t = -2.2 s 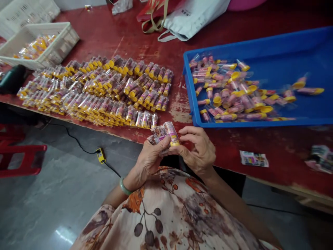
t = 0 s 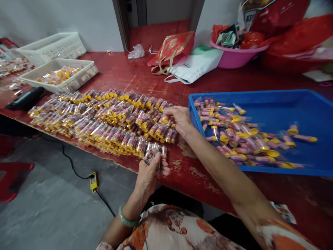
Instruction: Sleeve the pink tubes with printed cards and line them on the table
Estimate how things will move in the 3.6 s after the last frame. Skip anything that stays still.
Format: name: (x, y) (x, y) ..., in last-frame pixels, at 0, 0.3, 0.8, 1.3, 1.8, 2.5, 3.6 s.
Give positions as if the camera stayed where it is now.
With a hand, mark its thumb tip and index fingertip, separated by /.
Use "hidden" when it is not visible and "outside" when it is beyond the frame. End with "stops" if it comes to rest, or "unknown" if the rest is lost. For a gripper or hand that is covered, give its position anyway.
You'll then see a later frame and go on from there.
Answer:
stack of printed card sleeves: (151, 157) (156, 165) (173, 161) (194, 175) (199, 176) (194, 175) (191, 179)
pink tube with yellow cap: (168, 115) (159, 111) hidden hidden hidden hidden hidden
pink tube with yellow cap: hidden hidden (208, 116) (224, 195) (233, 195) (237, 200) (224, 198)
left hand: (161, 153)/(165, 157) (158, 153)/(164, 156) (180, 158)/(181, 160) (215, 185)/(209, 178) (210, 181)/(204, 175) (210, 175)/(201, 173) (205, 173)/(199, 177)
right hand: (166, 112)/(168, 113) (156, 106)/(160, 111) (209, 119)/(203, 117) (205, 174)/(205, 178) (219, 175)/(217, 179) (240, 210)/(252, 207) (222, 209)/(240, 212)

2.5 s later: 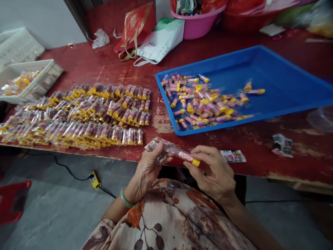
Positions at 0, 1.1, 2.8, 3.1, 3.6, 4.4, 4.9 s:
stack of printed card sleeves: (155, 147) (155, 151) (150, 154) (140, 158) (141, 157) (142, 156) (145, 159)
pink tube with yellow cap: (184, 156) (177, 157) (177, 162) hidden hidden (178, 163) (177, 167)
left hand: (165, 143)/(163, 144) (163, 142)/(162, 147) (153, 148)/(162, 149) (149, 153)/(154, 149) unknown
right hand: (188, 163)/(191, 157) (180, 167)/(182, 163) (177, 175)/(172, 175) unknown

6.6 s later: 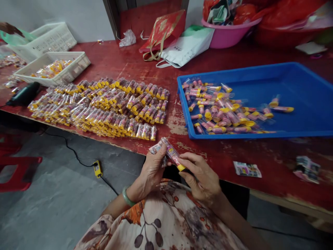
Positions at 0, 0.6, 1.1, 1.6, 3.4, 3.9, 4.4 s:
stack of printed card sleeves: (157, 148) (165, 155) (166, 155) (163, 154) (159, 142) (166, 151) (147, 165)
pink tube with yellow cap: hidden hidden hidden hidden (204, 131) (196, 149) (188, 169)
left hand: (168, 144)/(169, 148) (179, 152)/(178, 157) (183, 156)/(180, 158) (177, 151)/(177, 156) (168, 141)/(165, 138) (178, 153)/(172, 147) (153, 162)/(150, 156)
right hand: (183, 169)/(180, 160) (184, 164)/(184, 158) (187, 167)/(185, 158) (185, 164)/(180, 155) (206, 132)/(199, 132) unknown

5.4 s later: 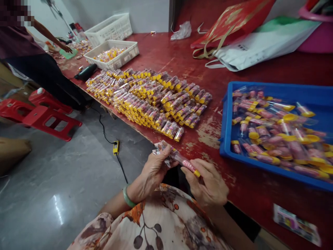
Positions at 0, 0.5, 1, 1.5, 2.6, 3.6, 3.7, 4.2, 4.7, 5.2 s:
stack of printed card sleeves: (163, 151) (165, 150) (166, 151) (168, 153) (166, 149) (171, 152) (173, 153) (168, 152) stops
pink tube with yellow cap: (187, 164) (190, 169) (193, 169) (191, 167) (188, 171) (201, 170) (201, 170) (195, 172) (195, 168) (197, 168)
left hand: (172, 146)/(171, 145) (171, 145)/(169, 143) (173, 146)/(173, 145) (175, 149)/(176, 149) (175, 148)/(173, 147) (179, 149)/(176, 150) (180, 150)/(177, 150) (179, 152)/(178, 152) (179, 153)/(177, 155) (181, 154)/(178, 156)
right hand: (185, 168)/(188, 164) (189, 170)/(194, 166) (191, 172)/(195, 168) (187, 172)/(187, 170) (192, 176)/(191, 171) (201, 170)/(205, 168) (199, 170)/(205, 168) (190, 173)/(201, 174) (196, 172)/(200, 168) (197, 173)/(203, 169)

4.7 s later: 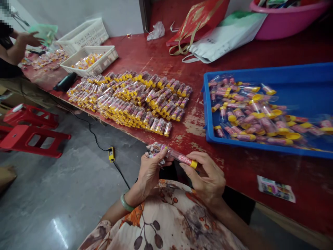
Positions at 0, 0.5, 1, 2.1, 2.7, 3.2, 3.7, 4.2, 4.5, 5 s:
stack of printed card sleeves: (156, 151) (158, 150) (158, 150) (160, 150) (169, 150) (184, 146) (195, 146) (194, 141) stops
pink tube with yellow cap: (184, 160) (186, 159) (183, 160) (183, 173) (191, 171) (208, 167) (219, 168) (243, 166) (239, 164) (220, 158)
left hand: (167, 149)/(166, 151) (169, 149)/(168, 152) (164, 145)/(164, 148) (165, 146)/(165, 151) (180, 151)/(176, 155) (192, 145)/(192, 151) (204, 149)/(200, 148) (206, 142)/(199, 141) (206, 143)/(200, 143) (206, 144)/(201, 144)
right hand: (185, 163)/(188, 158) (186, 164)/(190, 159) (184, 163)/(187, 159) (182, 162)/(183, 164) (187, 158)/(186, 159) (202, 155)/(200, 153) (212, 155)/(210, 159) (237, 172)/(239, 165) (228, 171)/(236, 165) (207, 170)/(221, 161)

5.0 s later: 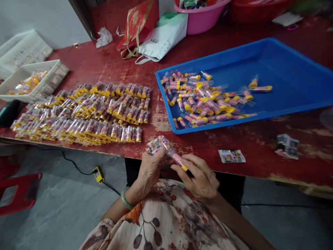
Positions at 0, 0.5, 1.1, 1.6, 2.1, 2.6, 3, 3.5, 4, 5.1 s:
stack of printed card sleeves: (156, 146) (159, 149) (161, 152) (161, 154) (158, 153) (142, 150) (122, 152) (144, 148) (154, 146) (151, 147)
pink tube with yellow cap: (177, 159) (170, 151) (172, 152) (172, 153) (168, 151) (151, 150) (135, 134) (138, 135) stops
pink tube with yellow cap: hidden hidden hidden hidden hidden hidden hidden (180, 119) (193, 135) (185, 161)
left hand: (166, 146)/(165, 146) (171, 154)/(168, 151) (174, 161)/(173, 156) (174, 161)/(172, 157) (170, 158)/(169, 156) (145, 151)/(151, 153) (126, 149)/(132, 150) (150, 147)/(151, 148) (163, 147)/(158, 142) (158, 145)/(157, 145)
right hand: (176, 169)/(180, 160) (179, 162)/(175, 155) (181, 164)/(178, 162) (179, 165)/(175, 163) (177, 162)/(172, 162) (148, 146)/(152, 139) (131, 130)/(137, 127) (179, 121)/(178, 118) (190, 128)/(185, 126) (190, 165)/(189, 159)

